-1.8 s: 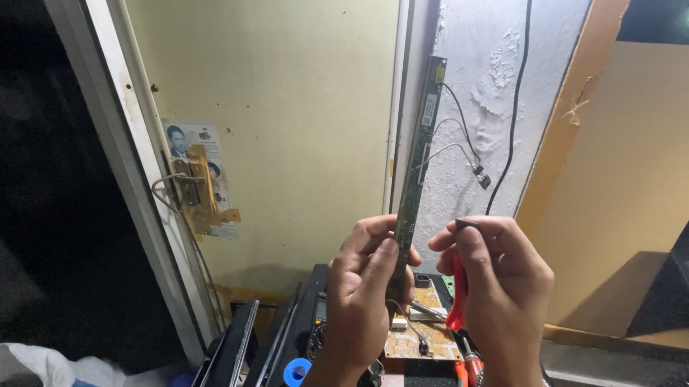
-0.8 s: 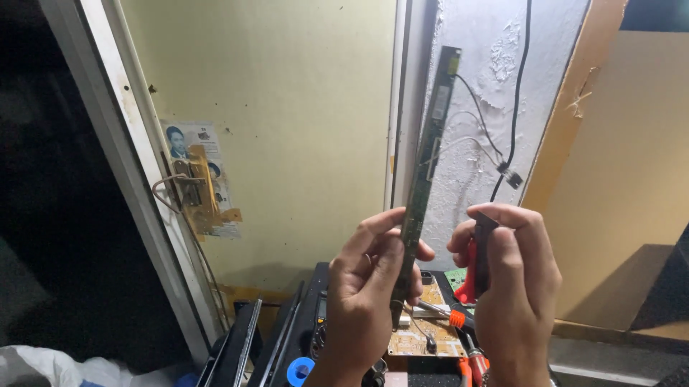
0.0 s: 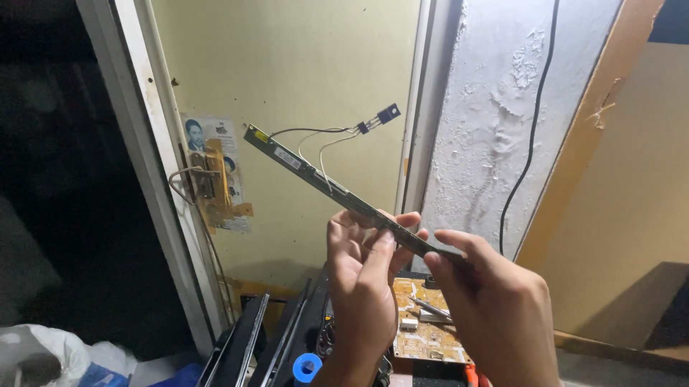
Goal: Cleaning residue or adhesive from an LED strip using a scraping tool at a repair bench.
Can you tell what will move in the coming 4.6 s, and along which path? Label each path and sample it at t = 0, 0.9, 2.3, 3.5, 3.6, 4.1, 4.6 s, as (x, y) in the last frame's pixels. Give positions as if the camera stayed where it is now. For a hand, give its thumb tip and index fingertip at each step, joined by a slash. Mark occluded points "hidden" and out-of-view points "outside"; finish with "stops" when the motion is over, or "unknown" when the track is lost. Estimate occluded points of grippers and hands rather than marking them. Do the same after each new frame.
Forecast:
long green circuit strip with wires: (351, 200) (399, 237) (393, 244) stops
red utility knife: (461, 264) (528, 282) (474, 285) (474, 275) (469, 280) (478, 276) (469, 265)
left hand: (386, 235)/(377, 217) (402, 237)/(409, 249) (392, 239)/(408, 256) (391, 233)/(403, 250) (392, 233)/(402, 249) (393, 233)/(404, 254) (395, 234)/(403, 247)
right hand: (432, 261)/(440, 242) (570, 243)/(534, 242) (442, 275)/(438, 261) (443, 258)/(443, 243) (437, 265)/(433, 249) (443, 259)/(443, 244) (436, 252)/(438, 218)

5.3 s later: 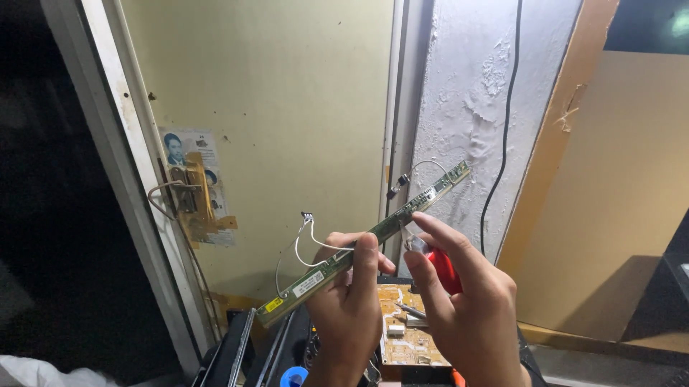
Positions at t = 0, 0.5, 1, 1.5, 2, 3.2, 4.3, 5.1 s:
long green circuit strip with wires: (366, 242) (364, 250) (360, 240) (373, 243) (381, 240) (372, 239) stops
red utility knife: (442, 269) (437, 274) (453, 270) (424, 307) (421, 313) (412, 318) stops
right hand: (413, 258)/(419, 220) (411, 255)/(404, 225) (426, 246)/(431, 226) (424, 245)/(412, 251) (416, 252)/(405, 262) (417, 247)/(408, 251) (413, 245)/(404, 248) (411, 243)/(399, 248)

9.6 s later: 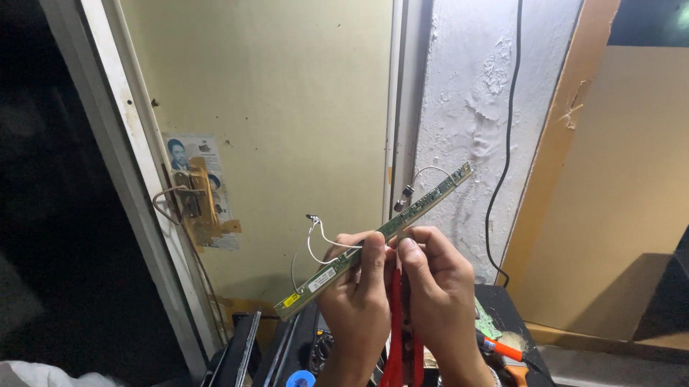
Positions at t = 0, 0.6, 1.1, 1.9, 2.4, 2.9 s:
red utility knife: (399, 317) (397, 316) (395, 316) (396, 317) (395, 318) (465, 307)
right hand: (406, 244)/(394, 252) (408, 241)/(396, 245) (405, 242)/(395, 245) (405, 242)/(392, 246) (402, 243)/(390, 248) (513, 232)/(491, 232)

